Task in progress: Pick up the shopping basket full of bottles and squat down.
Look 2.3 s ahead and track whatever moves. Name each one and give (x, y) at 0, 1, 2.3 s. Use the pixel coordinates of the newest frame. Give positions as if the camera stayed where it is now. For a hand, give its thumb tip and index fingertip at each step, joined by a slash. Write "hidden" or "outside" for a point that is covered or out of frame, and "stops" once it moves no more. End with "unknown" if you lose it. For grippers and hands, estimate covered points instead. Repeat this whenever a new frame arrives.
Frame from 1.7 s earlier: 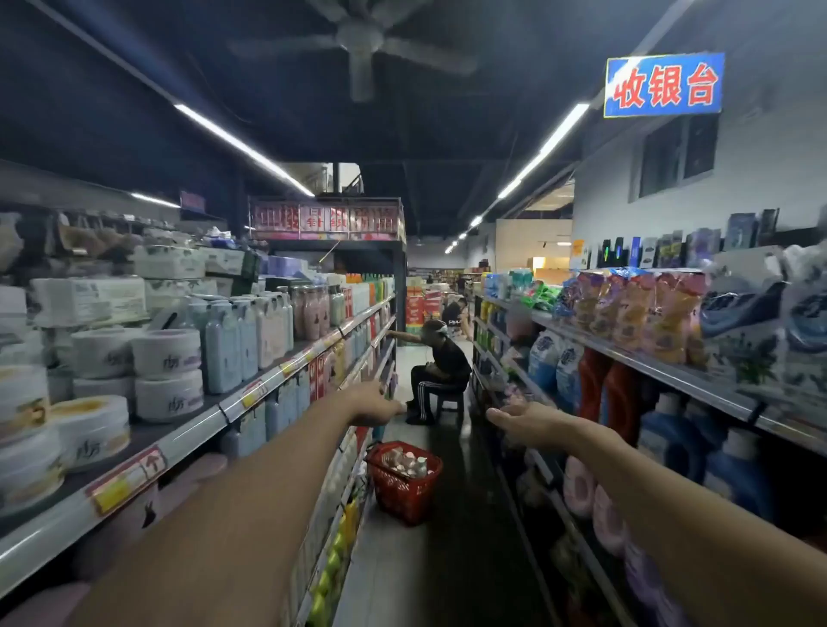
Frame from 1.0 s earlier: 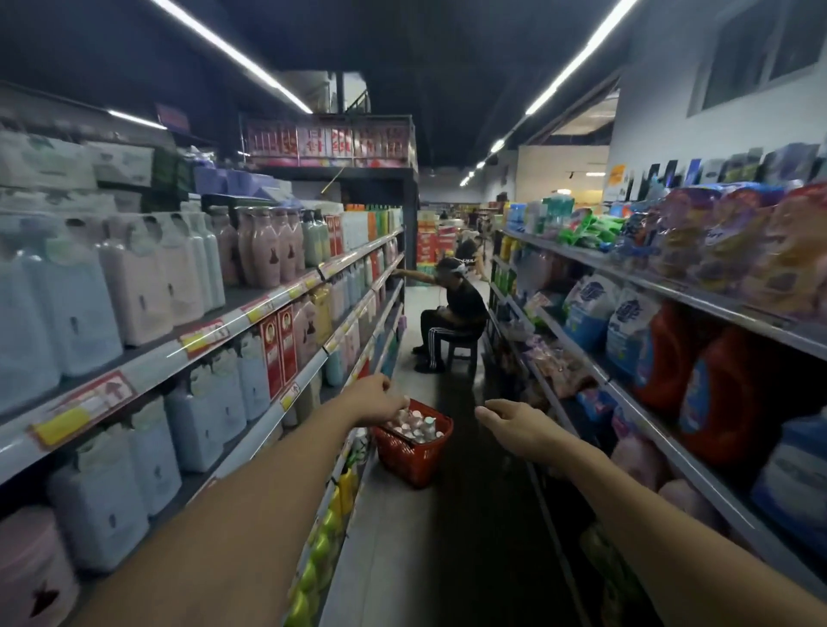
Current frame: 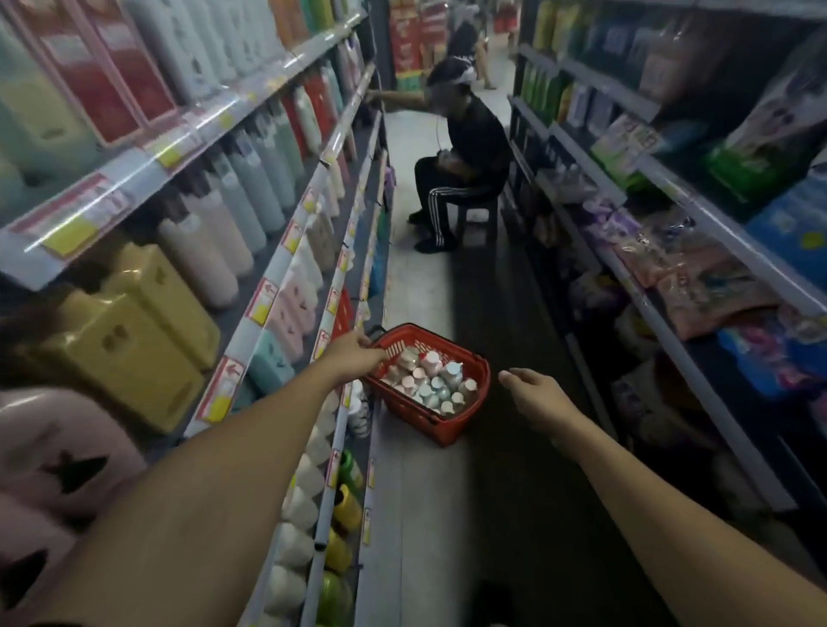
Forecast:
red shopping basket: (430, 384) (427, 385) (475, 400)
left hand: (388, 353)/(374, 350) (388, 336)/(385, 336) (456, 327)/(458, 329)
right hand: (499, 371)/(504, 373) (471, 371)/(481, 382) (529, 433)/(527, 443)

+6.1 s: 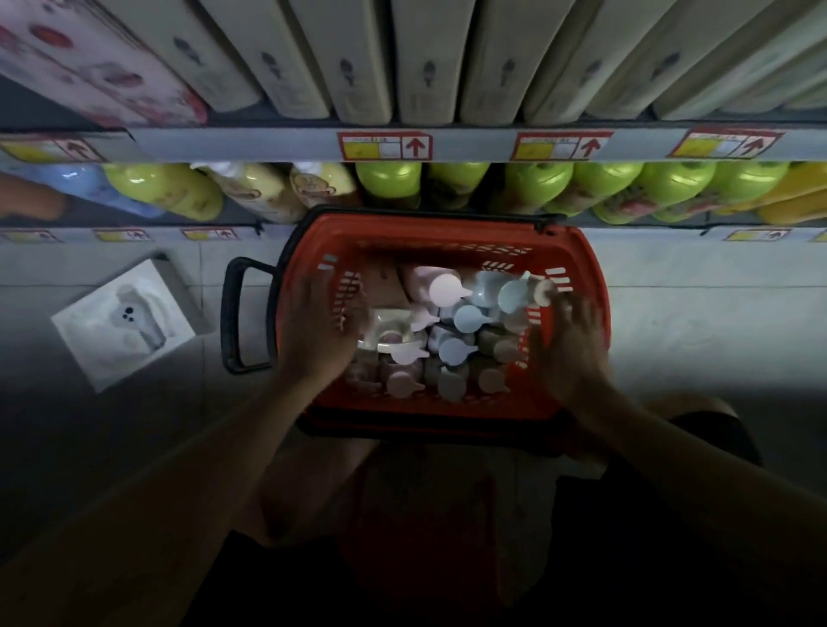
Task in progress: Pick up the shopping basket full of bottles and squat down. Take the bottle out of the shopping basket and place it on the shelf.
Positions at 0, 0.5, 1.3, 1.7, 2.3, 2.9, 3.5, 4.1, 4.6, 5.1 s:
pale blue pump bottle: (500, 292) (500, 292) (500, 292) (500, 292) (500, 292) (486, 316) (471, 298) (439, 286) (276, 228) hidden

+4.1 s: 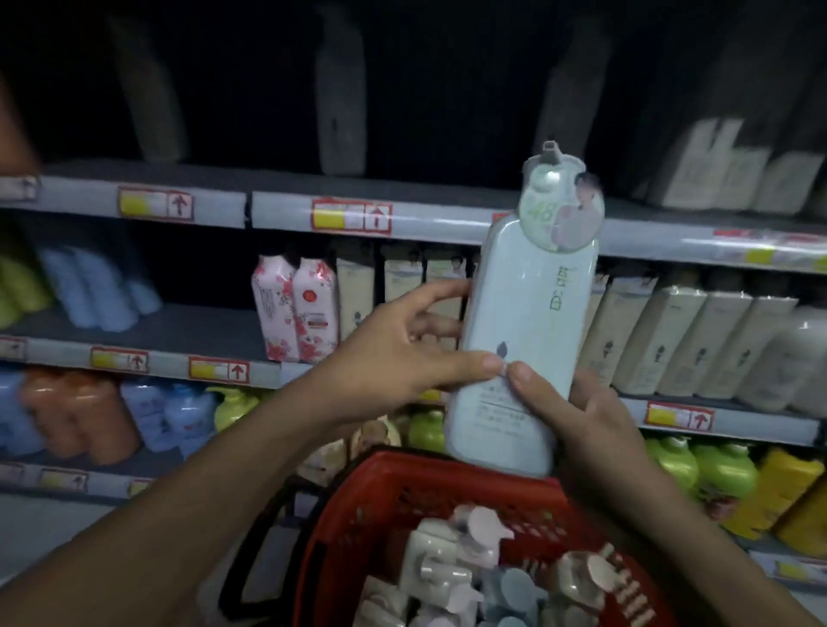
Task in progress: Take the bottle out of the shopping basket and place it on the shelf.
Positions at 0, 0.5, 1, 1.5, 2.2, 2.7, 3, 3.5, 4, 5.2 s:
pale blue pump bottle: (521, 339) (501, 210) (312, 103) (340, 137) (336, 136) (330, 124) stops
pale blue pump bottle: (512, 593) (512, 593) (512, 593) (512, 593) (512, 593) (512, 593) (512, 593) (512, 593) (522, 552) (462, 463)
left hand: (491, 360)/(478, 280) (482, 259)/(467, 213) (309, 132)/(288, 81) (316, 131)/(310, 89) (325, 157)/(315, 138) (347, 155)/(338, 141) (475, 459)/(474, 441) (488, 513)/(492, 500) (477, 523)/(487, 497) (451, 450)/(460, 465)
right hand: (515, 376)/(497, 349) (523, 261)/(499, 242) (308, 99)/(317, 64) (329, 125)/(341, 111) (330, 152)/(352, 159) (384, 157)/(395, 140) (485, 437)/(482, 433) (526, 604)/(511, 564) (519, 573)/(536, 548) (489, 485)/(468, 459)

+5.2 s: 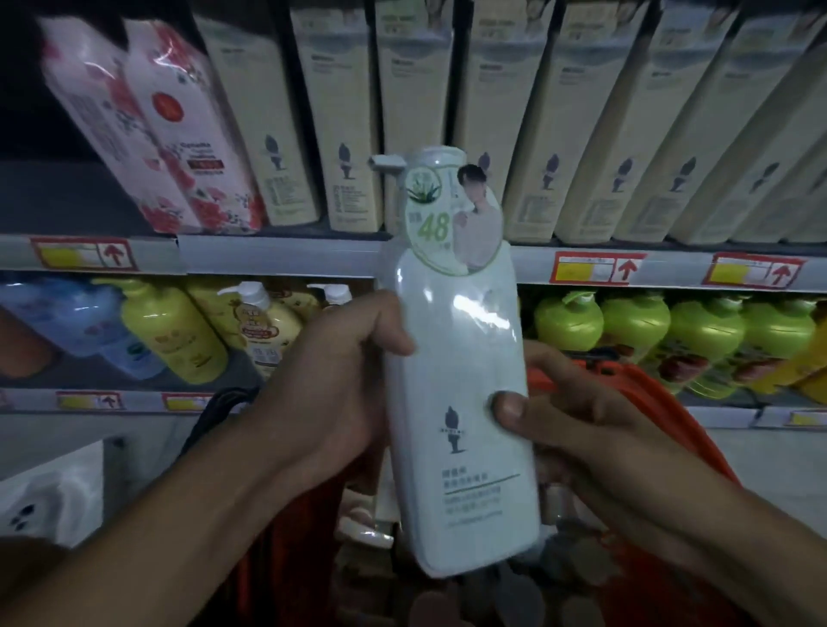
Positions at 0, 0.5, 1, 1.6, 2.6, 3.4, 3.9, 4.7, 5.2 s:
pale blue pump bottle: (456, 388) (379, 333) hidden outside outside hidden hidden hidden hidden
pale blue pump bottle: (515, 534) (515, 534) (515, 534) (515, 534) (515, 534) (515, 534) (507, 530) (579, 425) (490, 363)
left hand: (436, 365)/(452, 385) (378, 364)/(357, 290) unknown
right hand: (503, 425)/(465, 376) (365, 390)/(405, 306) unknown

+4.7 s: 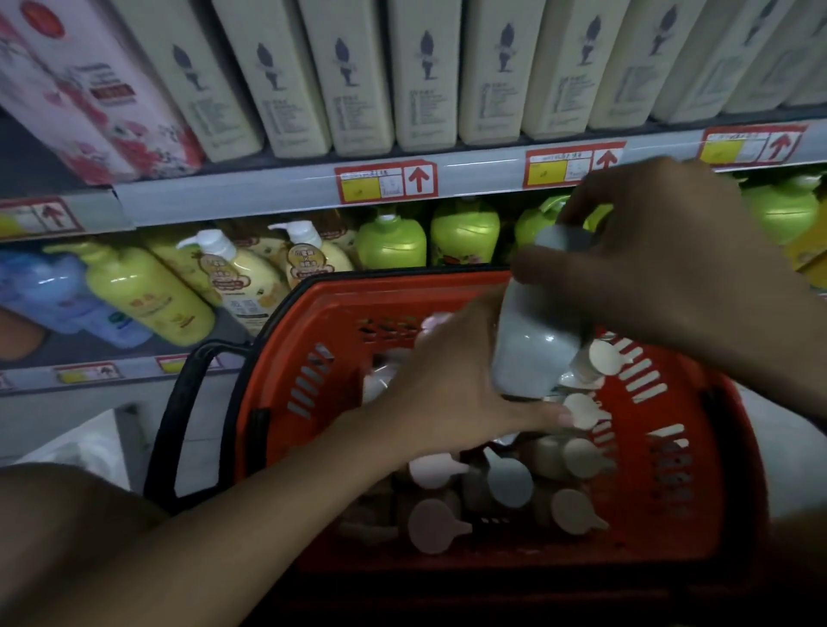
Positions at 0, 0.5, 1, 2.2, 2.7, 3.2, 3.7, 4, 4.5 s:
pale blue pump bottle: (540, 323) (438, 276) (438, 46) outside outside outside stops
pale blue pump bottle: (499, 481) (499, 481) (499, 481) (499, 481) (499, 481) (499, 481) (499, 481) (499, 481) (500, 457)
left hand: (574, 407)/(539, 289) (411, 261)/(438, 201) (332, 69)/outside outside outside unknown
right hand: (510, 257)/(547, 241) (436, 289)/(415, 272) outside outside outside unknown

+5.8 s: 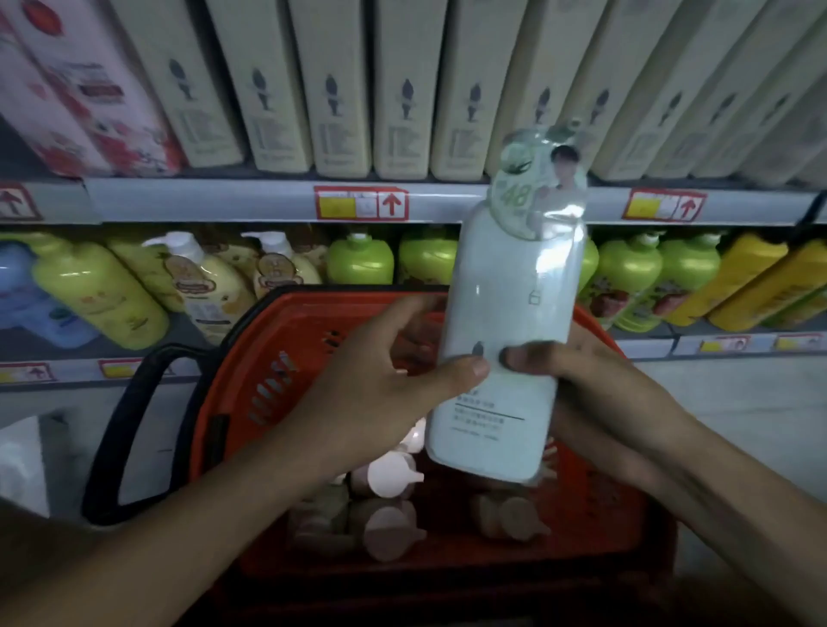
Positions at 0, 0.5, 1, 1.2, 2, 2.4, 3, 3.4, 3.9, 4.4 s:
pale blue pump bottle: (504, 330) outside hidden hidden outside hidden hidden hidden hidden hidden
pale pink pump bottle: (460, 373) (460, 373) (460, 373) (460, 373) (460, 373) (460, 373) (467, 382) (470, 387) (505, 354) (485, 304)
left hand: (486, 364)/(470, 302) (398, 172)/(349, 71) unknown
right hand: (501, 367)/(470, 309) (435, 101)/(429, 43) unknown

